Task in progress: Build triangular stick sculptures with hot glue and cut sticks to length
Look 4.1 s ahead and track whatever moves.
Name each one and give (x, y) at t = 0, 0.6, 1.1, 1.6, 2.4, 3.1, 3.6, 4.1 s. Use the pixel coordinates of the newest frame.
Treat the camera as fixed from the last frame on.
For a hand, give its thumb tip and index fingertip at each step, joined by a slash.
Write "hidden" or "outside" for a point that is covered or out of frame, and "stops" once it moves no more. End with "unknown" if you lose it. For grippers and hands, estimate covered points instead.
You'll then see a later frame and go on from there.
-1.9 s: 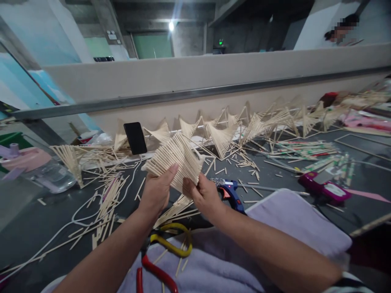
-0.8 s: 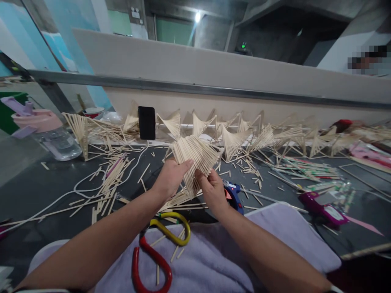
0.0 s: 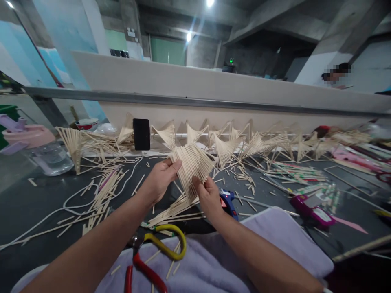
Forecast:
twisted triangular stick sculpture: (192, 166) (191, 165) (187, 167) (185, 164) (169, 157) (171, 164) (174, 167) (169, 166)
left hand: (183, 162)/(189, 158) (182, 162)/(187, 160) (187, 167)/(189, 160) (184, 166)/(180, 158) (172, 157)/(168, 151) (175, 161)/(174, 159) (177, 163)/(178, 162) (172, 161)/(172, 158)
right hand: (196, 179)/(192, 177) (196, 179)/(193, 180) (193, 183)/(188, 180) (190, 186)/(187, 188) (193, 183)/(193, 169) (191, 183)/(188, 175) (187, 187)/(185, 182) (184, 192)/(181, 184)

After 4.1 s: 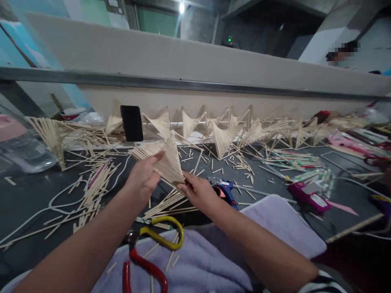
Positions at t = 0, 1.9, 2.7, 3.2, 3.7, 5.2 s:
twisted triangular stick sculpture: (162, 159) (176, 153) (174, 156) (173, 155) (175, 154) (160, 143)
left hand: (165, 154)/(166, 151) (176, 166)/(175, 168) (176, 178)/(177, 173) (174, 168)/(175, 164) (179, 159)/(178, 157) (155, 147)/(152, 139)

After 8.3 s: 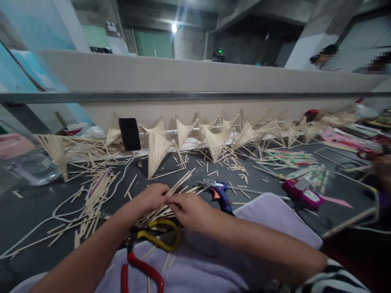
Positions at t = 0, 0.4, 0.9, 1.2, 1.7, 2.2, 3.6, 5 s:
small bunch of wooden sticks: (178, 184) (184, 190) (196, 198) (201, 194) (189, 190) (179, 192) (186, 175) (186, 173)
left hand: (170, 197)/(166, 202) (174, 205)/(172, 210) (186, 206)/(183, 216) unknown
right hand: (173, 206)/(168, 208) (181, 192)/(177, 192) (184, 204)/(181, 205) (186, 204)/(182, 203) (182, 200)/(180, 205) (178, 197)/(176, 207) (187, 185)/(185, 193) (188, 181)/(185, 188)

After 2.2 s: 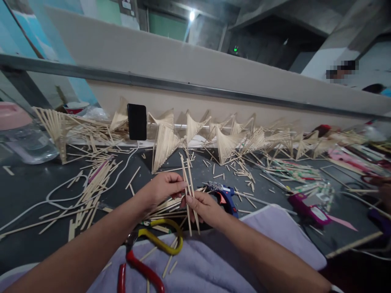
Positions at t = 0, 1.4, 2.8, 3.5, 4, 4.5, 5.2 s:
small bunch of wooden sticks: (189, 194) (198, 176) (198, 174) (219, 167) (187, 178) (178, 185) (194, 194)
left hand: (190, 184)/(186, 191) (177, 191)/(175, 191) (174, 189)/(171, 190) (167, 190)/(172, 188) (152, 197)/(153, 190) (146, 195)/(146, 194) (196, 185)/(197, 182)
right hand: (187, 199)/(182, 208) (198, 187)/(195, 195) (200, 183)/(195, 189) (217, 172)/(210, 176) (194, 191)/(193, 193) (187, 201)/(187, 201) (194, 197)/(187, 206)

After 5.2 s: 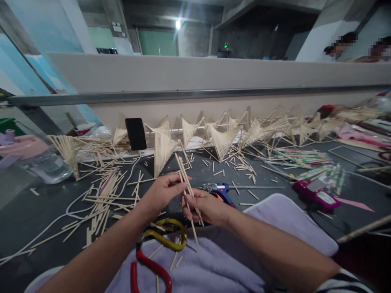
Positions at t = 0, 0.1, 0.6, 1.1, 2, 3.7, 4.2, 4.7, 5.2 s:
small bunch of wooden sticks: (189, 191) (187, 188) (185, 181) hidden hidden hidden hidden hidden hidden
single long wooden stick: (189, 210) (186, 202) (144, 166) (161, 179) (215, 140) (202, 152) (203, 153) (204, 155) (205, 157)
left hand: (189, 183)/(192, 180) (187, 182)/(190, 180) (140, 154)/(144, 156) (158, 169)/(162, 170) (219, 138)/(216, 139) (204, 143)/(203, 144) unknown
right hand: (188, 194)/(184, 203) (188, 197)/(183, 205) (183, 200)/(178, 193) (179, 210)/(169, 204) (243, 150)/(237, 153) (231, 166)/(226, 162) (232, 165)/(226, 161) stops

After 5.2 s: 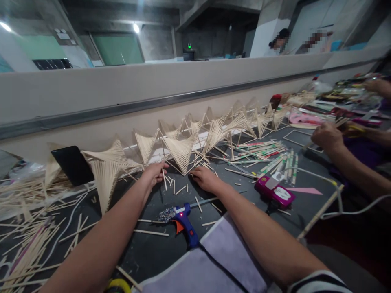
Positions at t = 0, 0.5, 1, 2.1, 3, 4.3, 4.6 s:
single long wooden stick: (164, 177) (174, 172) (175, 170) (175, 169) (175, 169) (180, 174) (180, 174)
left hand: (165, 161)/(169, 167) (171, 165)/(170, 165) (170, 164)/(169, 164) (171, 164)/(170, 164) (172, 164)/(172, 165) (178, 173)/(179, 172) (178, 173)/(178, 171)
right hand: (195, 178)/(189, 173) (194, 177)/(189, 174) (189, 176)/(187, 170) (185, 176)/(188, 172) stops

